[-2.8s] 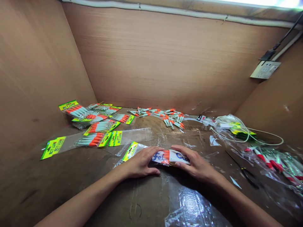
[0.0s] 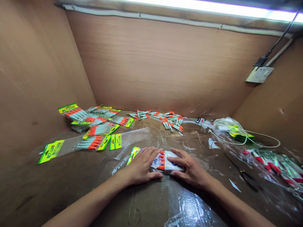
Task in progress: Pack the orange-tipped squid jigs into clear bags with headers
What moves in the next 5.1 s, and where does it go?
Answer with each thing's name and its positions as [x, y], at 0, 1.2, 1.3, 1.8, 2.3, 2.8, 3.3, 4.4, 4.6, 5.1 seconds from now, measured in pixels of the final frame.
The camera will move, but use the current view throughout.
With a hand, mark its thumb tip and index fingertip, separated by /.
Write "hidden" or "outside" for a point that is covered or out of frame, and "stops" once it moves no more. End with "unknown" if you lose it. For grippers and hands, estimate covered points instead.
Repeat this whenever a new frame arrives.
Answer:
white card sleeve with blue lettering: [167, 161] [150, 120] [148, 116] [159, 153] [167, 126] [186, 149] stops
clear bag with yellow header: [135, 155] [158, 151] [158, 148] [156, 193] [154, 174] [154, 175] [158, 181] [164, 154] [163, 157] [163, 158]
bunch of orange-tipped squid jigs: [161, 161] [157, 148] [157, 144] [156, 188] [155, 168] [155, 170] [159, 174] [165, 150] [164, 153] [164, 153]
left hand: [161, 179]/[164, 151] [163, 135]/[158, 126] [158, 130]/[154, 121] [148, 136]/[167, 135] [143, 134]/[164, 137] [144, 133]/[163, 132] [144, 132]/[163, 133] [163, 145]/[161, 148] [162, 144]/[159, 147] [166, 151]/[165, 145]
right hand: [174, 173]/[168, 159] [187, 158]/[194, 136] [187, 158]/[193, 136] [173, 147]/[171, 131] [181, 117]/[179, 115] [167, 149]/[162, 145] [160, 151]/[162, 153] [170, 137]/[166, 136] [170, 138]/[166, 136] [171, 132]/[169, 122]

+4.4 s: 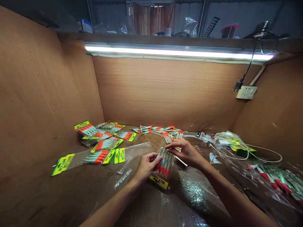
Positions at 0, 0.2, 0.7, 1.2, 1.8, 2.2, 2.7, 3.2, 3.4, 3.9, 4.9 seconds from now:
white card sleeve with blue lettering: [181, 161] [181, 161] [181, 161] [181, 161] [181, 161] [181, 161] [182, 156] [187, 153] [187, 153] [187, 153] [186, 155]
clear bag with yellow header: [163, 167] [163, 170] [163, 171] [161, 181] [162, 187] [166, 175] [170, 182] [169, 190] [168, 190] [167, 193] [166, 201]
bunch of orange-tipped squid jigs: [164, 163] [164, 166] [164, 166] [162, 177] [162, 183] [166, 171] [169, 177] [169, 185] [168, 184] [167, 188] [167, 194]
left hand: [163, 158]/[161, 161] [162, 157]/[160, 160] [165, 164]/[165, 159] [160, 154]/[163, 155] [162, 161]/[165, 161] [158, 153]/[162, 151] [162, 154]/[166, 153] [166, 163]/[166, 170] [164, 164]/[163, 169] [167, 184]/[167, 161] [166, 185]/[166, 173]
right hand: [169, 151]/[165, 149] [168, 151]/[165, 149] [169, 146]/[168, 137] [165, 154]/[165, 153] [165, 156]/[163, 159] [198, 134]/[193, 137] [189, 154]/[183, 151] [170, 165]/[171, 167] [169, 165]/[170, 167] [171, 169]/[168, 168] [187, 169]/[183, 156]

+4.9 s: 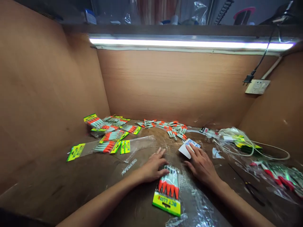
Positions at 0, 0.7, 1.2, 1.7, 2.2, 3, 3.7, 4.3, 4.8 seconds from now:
white card sleeve with blue lettering: [189, 148] [165, 160] [145, 166] [152, 163] [154, 167] [160, 162] [157, 162] [160, 163] [160, 158]
clear bag with yellow header: [168, 189] [111, 136] stops
bunch of orange-tipped squid jigs: [169, 183] [111, 137] stops
orange-tipped squid jig: hidden hidden hidden hidden hidden [175, 140] [164, 163] stops
left hand: [169, 175]/[168, 164] [154, 147]/[150, 130] [145, 182]/[150, 150] [148, 163]/[156, 150] [153, 183]/[160, 154] [154, 172]/[161, 151] [155, 174]/[162, 150] [152, 175]/[160, 152] [153, 170]/[158, 145]
right hand: [189, 162]/[186, 150] [178, 157]/[178, 160] [156, 125]/[156, 125] [151, 125]/[151, 122] [176, 131]/[175, 132] [183, 144]/[180, 147] [166, 165]/[169, 168] [176, 150]/[177, 153] [180, 152]/[179, 155]

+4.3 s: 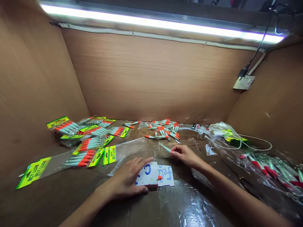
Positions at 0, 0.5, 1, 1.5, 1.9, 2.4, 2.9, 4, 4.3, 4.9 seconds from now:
white card sleeve with blue lettering: [154, 175] [154, 169] [153, 166] [152, 169] [155, 170] [156, 172] [155, 170] [155, 171] [154, 168] [154, 168]
orange-tipped squid jig: [167, 149] [168, 155] [164, 157] [161, 165] [160, 170] stops
orange-tipped squid jig: hidden hidden hidden hidden hidden [157, 128] [168, 138] [160, 166] stops
orange-tipped squid jig: [150, 137] [150, 137] [150, 137] [150, 137] [150, 137] [150, 137] [150, 137] [147, 138] [161, 137] [160, 162]
left hand: [145, 190]/[153, 159] [146, 183]/[151, 151] [145, 181]/[148, 149] [148, 184]/[150, 150] [146, 186]/[150, 152] [146, 190]/[150, 153] [146, 187]/[149, 152] [147, 187]/[150, 153] [148, 184]/[148, 151] [148, 182]/[149, 150]
right hand: [171, 154]/[172, 156] [176, 156]/[175, 159] [169, 160]/[169, 164] [165, 163]/[163, 164] [166, 142]/[162, 143] [155, 131]/[154, 132] [173, 145]/[169, 144] [149, 136]/[145, 132] [165, 136]/[163, 133] [160, 161]/[158, 160]

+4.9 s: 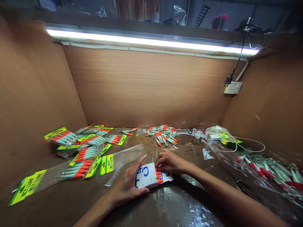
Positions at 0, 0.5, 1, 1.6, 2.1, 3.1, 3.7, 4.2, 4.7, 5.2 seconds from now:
white card sleeve with blue lettering: [152, 175] [153, 175] [153, 174] [154, 176] [152, 175] [153, 179] [152, 179] [153, 179] [148, 180] [148, 180]
orange-tipped squid jig: hidden [153, 142] [167, 146] [160, 166] [157, 166] stops
orange-tipped squid jig: hidden hidden hidden hidden hidden hidden [157, 147] [160, 149] [147, 162] [143, 166]
left hand: [146, 190]/[146, 157] [145, 192]/[145, 156] [145, 190]/[145, 156] [146, 192]/[148, 157] [145, 192]/[145, 156] [146, 197]/[149, 168] [146, 197]/[151, 170] [147, 194]/[152, 169] [145, 168]/[150, 164] [145, 171]/[150, 166]
right hand: [158, 168]/[156, 167] [157, 141]/[158, 140] [171, 149]/[171, 153] [164, 164]/[164, 165] [158, 166]/[157, 165] [152, 134]/[153, 132] [161, 145]/[163, 146] [167, 148]/[168, 150] [154, 164]/[154, 163] [148, 175]/[147, 172]

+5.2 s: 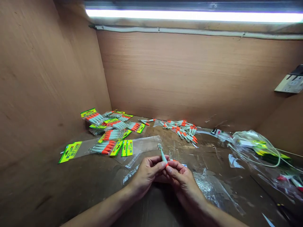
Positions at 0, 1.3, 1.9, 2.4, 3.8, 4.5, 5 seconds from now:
white card sleeve with blue lettering: [161, 177] [161, 177] [161, 177] [161, 177] [167, 172] [172, 175] [184, 191]
orange-tipped squid jig: [164, 157] [165, 156] [210, 122] outside hidden hidden hidden
left hand: [167, 163]/[170, 159] [165, 160]/[171, 160] [165, 156]/[164, 150] unknown
right hand: [170, 168]/[168, 164] [169, 165]/[166, 162] [215, 135]/[211, 131] outside [179, 191]/[173, 160] [187, 184]/[180, 158] [198, 199]/[178, 177]

